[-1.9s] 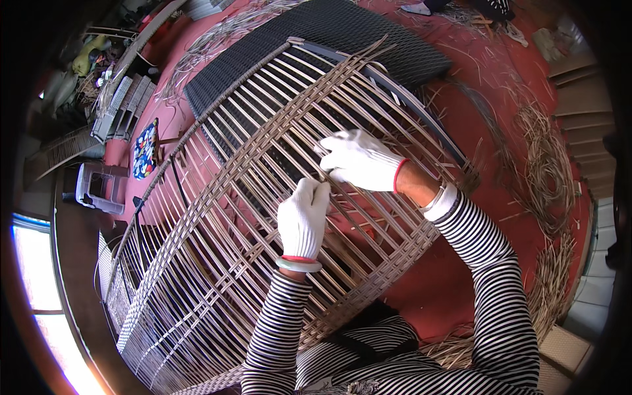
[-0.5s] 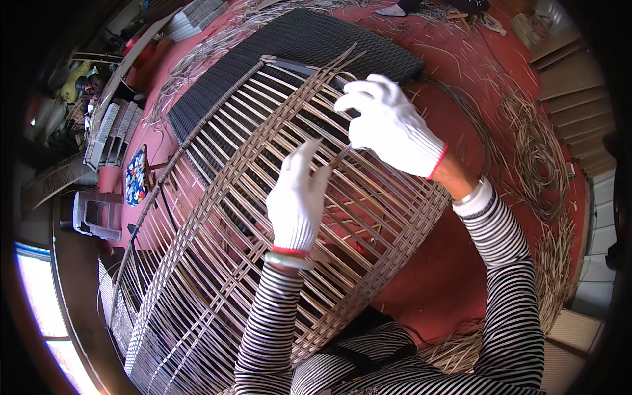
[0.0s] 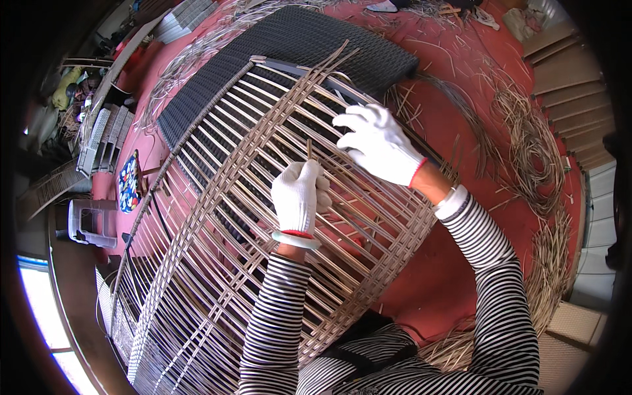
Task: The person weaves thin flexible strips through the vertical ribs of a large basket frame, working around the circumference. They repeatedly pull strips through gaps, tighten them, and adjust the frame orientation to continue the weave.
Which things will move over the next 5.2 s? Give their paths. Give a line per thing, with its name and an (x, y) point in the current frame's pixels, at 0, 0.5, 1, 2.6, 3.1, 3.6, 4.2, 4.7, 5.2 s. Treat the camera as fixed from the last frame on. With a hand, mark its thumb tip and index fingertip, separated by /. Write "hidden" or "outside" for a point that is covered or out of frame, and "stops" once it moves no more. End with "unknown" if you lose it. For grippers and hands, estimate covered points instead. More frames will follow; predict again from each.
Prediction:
thin brown weaving strip: (237, 293) (243, 284) (245, 276) (245, 284) (241, 285) (236, 289) (235, 293) (290, 233) (277, 285)
left hand: (312, 162)/(322, 174) (330, 164)/(331, 176) (360, 134)/(361, 135) (355, 108)/(359, 112) (355, 105)/(361, 111) (369, 109)/(373, 115) (373, 109)/(375, 112) (273, 283)/(264, 265) (273, 338)/(238, 320)
right hand: (348, 150)/(345, 145) (339, 145)/(337, 147) (370, 117)/(375, 118) (389, 116)/(391, 116) (385, 114)/(390, 114) (380, 119)/(384, 115) (377, 96)/(377, 102) (421, 69)/(408, 74) (422, 90)/(415, 90)

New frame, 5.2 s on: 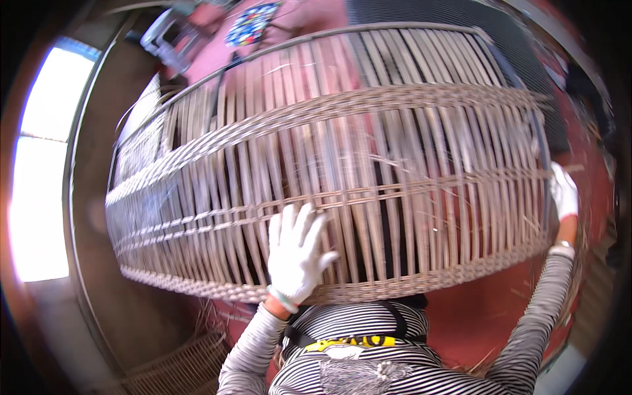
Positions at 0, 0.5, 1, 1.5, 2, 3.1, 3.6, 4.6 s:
thin brown weaving strip: (331, 204) (382, 190) (398, 183) (418, 180) (444, 208) (396, 263) (297, 272) (279, 277)
left hand: (333, 255)/(319, 216) (321, 242)/(311, 206) (321, 231)/(312, 198) (315, 223)/(313, 202) (314, 244)/(313, 229) (222, 270)/(216, 253) (218, 261)/(208, 249) (181, 270)/(178, 257)
right hand: (555, 169)/(551, 163) (549, 172)/(547, 160) (549, 167)/(545, 156) (548, 165)/(543, 161) (548, 190)/(543, 192) (513, 229)/(521, 223) (536, 223)/(539, 217) (358, 277)/(349, 269)

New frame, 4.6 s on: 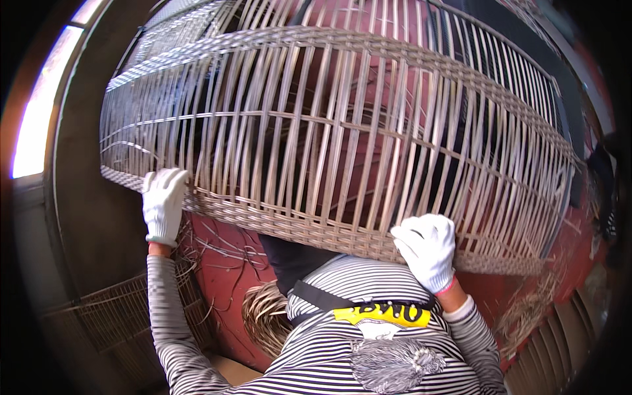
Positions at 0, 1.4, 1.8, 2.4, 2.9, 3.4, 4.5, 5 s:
thin brown weaving strip: (316, 219) (409, 230) stops
thin brown weaving strip: (336, 122) (337, 133) (322, 137) (385, 152) (425, 129) (390, 111) (392, 84) (435, 96)
left hand: (181, 183)/(183, 166) (190, 120)/(194, 105) (182, 128)/(184, 122) (162, 93)/(167, 87) (150, 99)/(152, 95) (162, 89)/(162, 86) (439, 113)/(449, 100) (470, 111)/(470, 97)
right hand: (399, 242)/(397, 231) (568, 217)/(563, 206) (570, 221)/(565, 212) (565, 230)/(561, 222) (577, 156)/(568, 157) (578, 160)/(572, 159) (503, 136)/(505, 135) (536, 147)/(535, 152)

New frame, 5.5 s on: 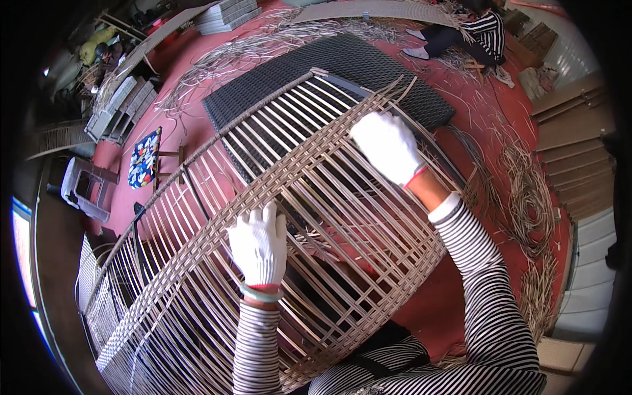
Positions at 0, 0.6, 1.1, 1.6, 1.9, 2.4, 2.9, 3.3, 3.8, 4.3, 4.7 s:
large wicker basket frame: (262, 222) (262, 222) (262, 222) (214, 290) (200, 300) (264, 256) (217, 323) (199, 350) (200, 359) (196, 373) (197, 373)
thin brown weaving strip: (341, 321) (341, 321) (341, 321) (341, 321) (341, 321) (341, 321) (341, 321) (341, 321) (269, 375) (232, 390) (234, 387)
thin brown weaving strip: (276, 197) (287, 183) (270, 193) (194, 368) stops
left hand: (278, 216)/(270, 206) (316, 199)/(304, 178) (292, 243)/(284, 223) outside/(235, 389) (278, 378)/(264, 365) (300, 378)/(273, 369) outside outside outside outside outside
right hand: (358, 141)/(357, 141) (364, 137)/(362, 136) (386, 119)/(379, 118) (357, 318)/(329, 317) (406, 246)/(371, 235) (406, 195)/(390, 186) (342, 324)/(314, 316) (301, 394)/(268, 385) outside outside outside

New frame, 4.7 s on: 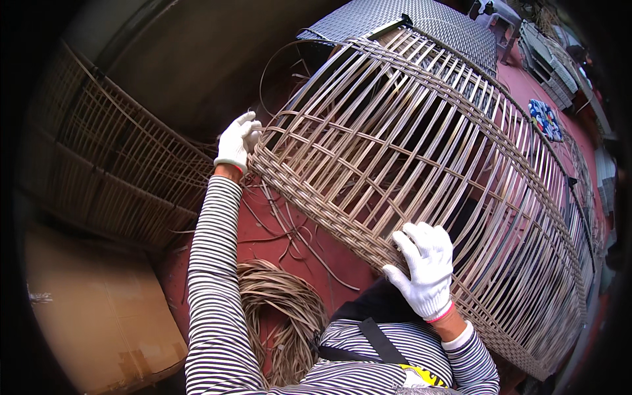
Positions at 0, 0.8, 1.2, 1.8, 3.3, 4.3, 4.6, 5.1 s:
large wicker basket frame: (444, 178) (471, 194) (470, 195) (470, 195) (504, 243) (446, 176) stops
thin brown weaving strip: (395, 207) (429, 270) (436, 270) (436, 270) hidden hidden hidden hidden
thin brown weaving strip: (439, 168) (439, 168) (439, 168) (439, 168) (439, 168) (431, 190) (429, 185) (433, 178)
left hand: (247, 120)/(250, 113) (234, 120)/(225, 107) (291, 218)/(332, 172) (274, 204)/(300, 156) (438, 329)/(476, 306) (279, 112)/(286, 123) (279, 129)/(287, 127) (291, 62)/(295, 67)
right hand: (390, 270)/(399, 237) (373, 254)/(388, 232) (350, 261)/(374, 212) (363, 265)/(375, 225) (467, 347)/(499, 327) (505, 259)/(517, 241) (507, 257)/(517, 240) (512, 249)/(523, 232)

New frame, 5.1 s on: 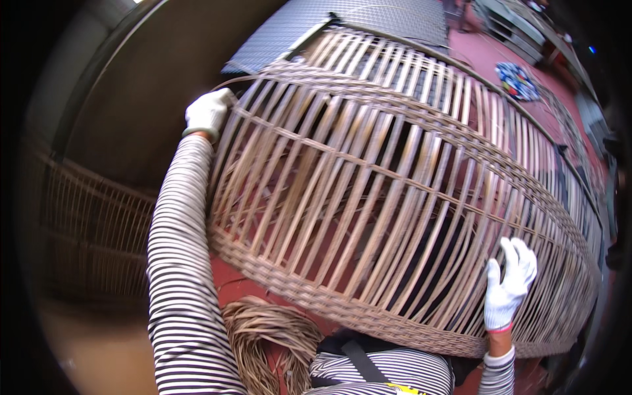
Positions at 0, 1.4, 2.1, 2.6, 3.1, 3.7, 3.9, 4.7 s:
thin brown weaving strip: (405, 180) (497, 197) (491, 191) (520, 202) (538, 217) (528, 204) (484, 175) (406, 126)
left hand: (223, 100)/(230, 103) (337, 130)/(346, 118) (492, 210)/(507, 201) (524, 211)/(532, 207) (533, 228)/(545, 220) (526, 228)/(537, 222) (458, 185)/(460, 176) (319, 115)/(326, 108)
right hand: (495, 258)/(507, 237) (531, 220)/(531, 220) (510, 212)/(513, 203) (538, 245)/(540, 244) (560, 259)/(562, 255) (563, 253)/(562, 254) (549, 231)/(550, 235) (416, 156)/(421, 149)

